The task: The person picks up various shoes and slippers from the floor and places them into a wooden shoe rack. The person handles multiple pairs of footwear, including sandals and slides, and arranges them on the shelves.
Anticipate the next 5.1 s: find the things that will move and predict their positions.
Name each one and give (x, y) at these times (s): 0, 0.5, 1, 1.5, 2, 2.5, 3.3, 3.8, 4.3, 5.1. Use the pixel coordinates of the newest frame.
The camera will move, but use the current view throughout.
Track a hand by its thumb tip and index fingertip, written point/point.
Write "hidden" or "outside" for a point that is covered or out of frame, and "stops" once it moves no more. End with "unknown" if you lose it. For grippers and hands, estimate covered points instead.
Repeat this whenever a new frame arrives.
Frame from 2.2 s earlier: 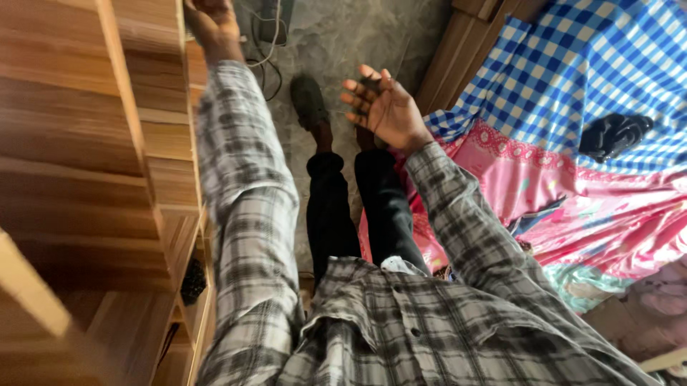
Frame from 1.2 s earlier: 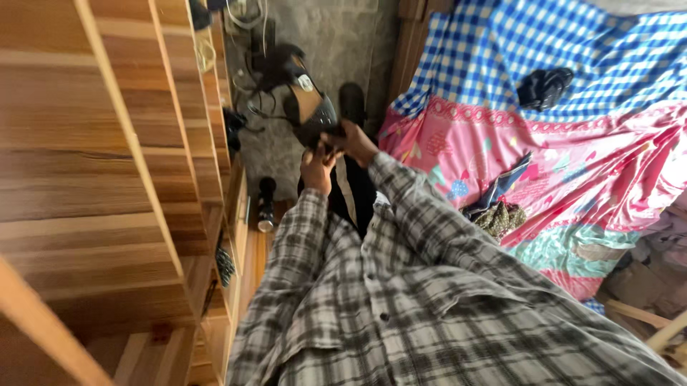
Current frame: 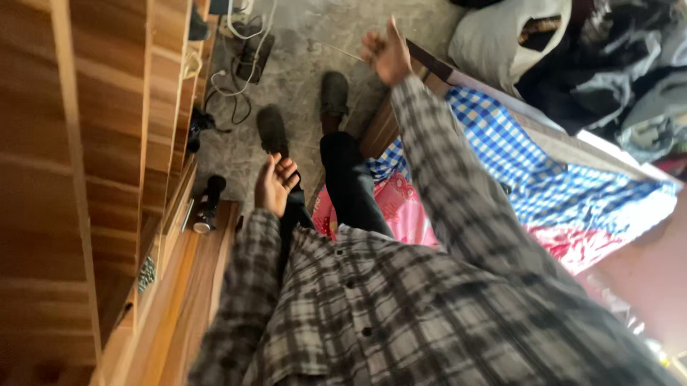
black sandal with tan insole: (198, 24) (198, 24) (196, 66) (194, 110) (248, 117) (332, 11) hidden hidden hidden hidden
gold sandal: (192, 62) (192, 62) (192, 62) (192, 62) (192, 62) (192, 62) (192, 62) (129, 113) (153, 131) (299, 122)
left hand: (268, 161)/(279, 157) (226, 106)/(234, 102) unknown
right hand: (396, 26)/(383, 33) (322, 138)/(310, 137) (327, 140)/(317, 132) (299, 148)/(289, 141) (283, 139)/(289, 140) (350, 26)/(344, 32) (287, 146)/(269, 145) (279, 159)/(261, 145) (282, 193)/(264, 179) (330, 159)/(327, 159)

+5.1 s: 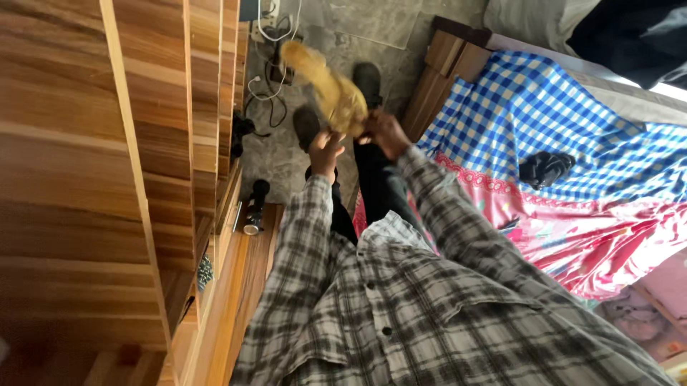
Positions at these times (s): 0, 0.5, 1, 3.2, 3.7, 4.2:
left hand: (337, 133)/(336, 127) (325, 136)/(322, 130) (318, 136)/(314, 129) (216, 137)/(220, 125) (226, 129)/(230, 119) (233, 130)/(236, 119)
right hand: (361, 118)/(358, 122) outside outside unknown

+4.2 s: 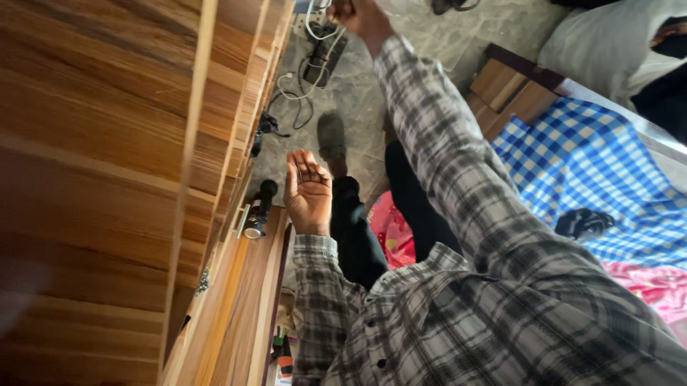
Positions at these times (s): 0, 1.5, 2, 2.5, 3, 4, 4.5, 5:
clear plastic bag of footwear: hidden (380, 207) (348, 227) (340, 240) (351, 232) (450, 102) (426, 77) (371, 81)
left hand: (286, 168)/(289, 153) (311, 249)/(312, 206) (307, 274)/(288, 232) (316, 276)/(300, 246) (290, 260)/(286, 224) (404, 141)/(391, 106) (404, 100)/(409, 89) (368, 110)/(363, 90)
right hand: outside (459, 198)/(421, 205) (409, 214)/(383, 199) (395, 239)/(367, 209) (394, 210)/(380, 198) (464, 147)/(468, 129) (456, 135)/(468, 99) (433, 125)/(430, 95)

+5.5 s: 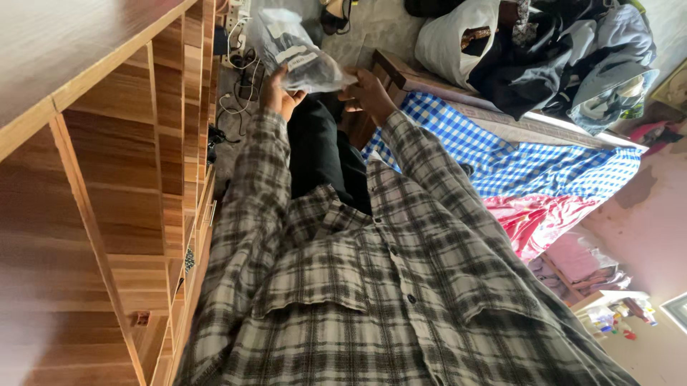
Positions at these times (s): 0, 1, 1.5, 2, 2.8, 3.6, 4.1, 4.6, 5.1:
clear plastic bag of footwear: (295, 54) (288, 12) hidden hidden hidden outside stops
left hand: (283, 66)/(289, 63) outside outside outside (195, 53)/(261, 3) (116, 114)/(171, 69) (67, 12)/outside outside outside
right hand: (344, 86)/(346, 70) (349, 86)/(349, 81) (329, 72)/(330, 66) (407, 15)/outside (498, 77)/(442, 19) (540, 105)/(510, 32) (467, 103)/(427, 36) outside outside

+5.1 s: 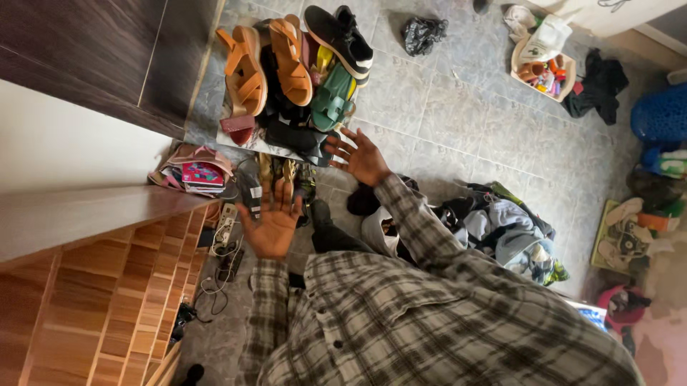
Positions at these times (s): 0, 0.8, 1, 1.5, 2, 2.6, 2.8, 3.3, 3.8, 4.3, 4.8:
orange cross-strap sandal: (290, 60) (283, 81) (292, 80) (281, 44) (267, 122) (177, 235) (152, 280) (124, 320) outside outside outside
left hand: (235, 208)/(265, 184) (239, 250)/(259, 220) (234, 254)/(254, 224) (194, 245)/(219, 211) (171, 252)/(196, 219) outside/(136, 373) outside outside outside outside outside
right hand: (361, 129)/(341, 130) (283, 101)/(302, 76) (291, 97)/(305, 82) (291, 56)/(294, 54) (302, 200)/(301, 191) (194, 363)/(188, 344) outside outside outside outside outside

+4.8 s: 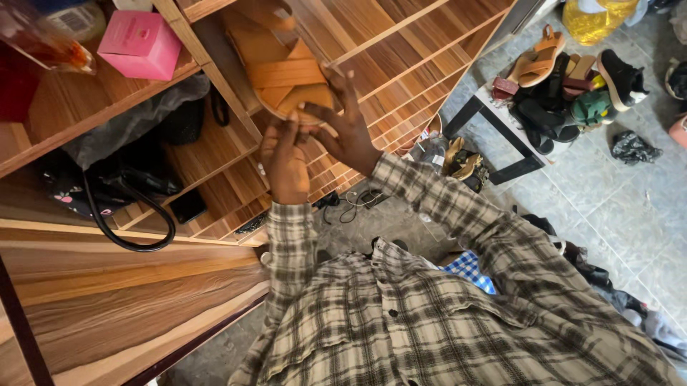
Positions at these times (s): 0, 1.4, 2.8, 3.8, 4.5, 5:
orange cross-strap sandal: (277, 59) (310, 56) hidden hidden hidden hidden
orange cross-strap sandal: (539, 58) (539, 58) (539, 58) (575, 54) (653, 29) (643, 76)
left hand: (291, 119)/(290, 110) (335, 132)/(379, 103) (540, 127)/(576, 128) (531, 80)/(559, 83) (531, 65)/(564, 65) (526, 86)/(559, 86)
right hand: (308, 129)/(304, 106) (497, 104)/(462, 73) (665, 189)/(632, 155) (550, 82)/(572, 83) (622, 78)/(628, 67) (600, 138)/(612, 121)

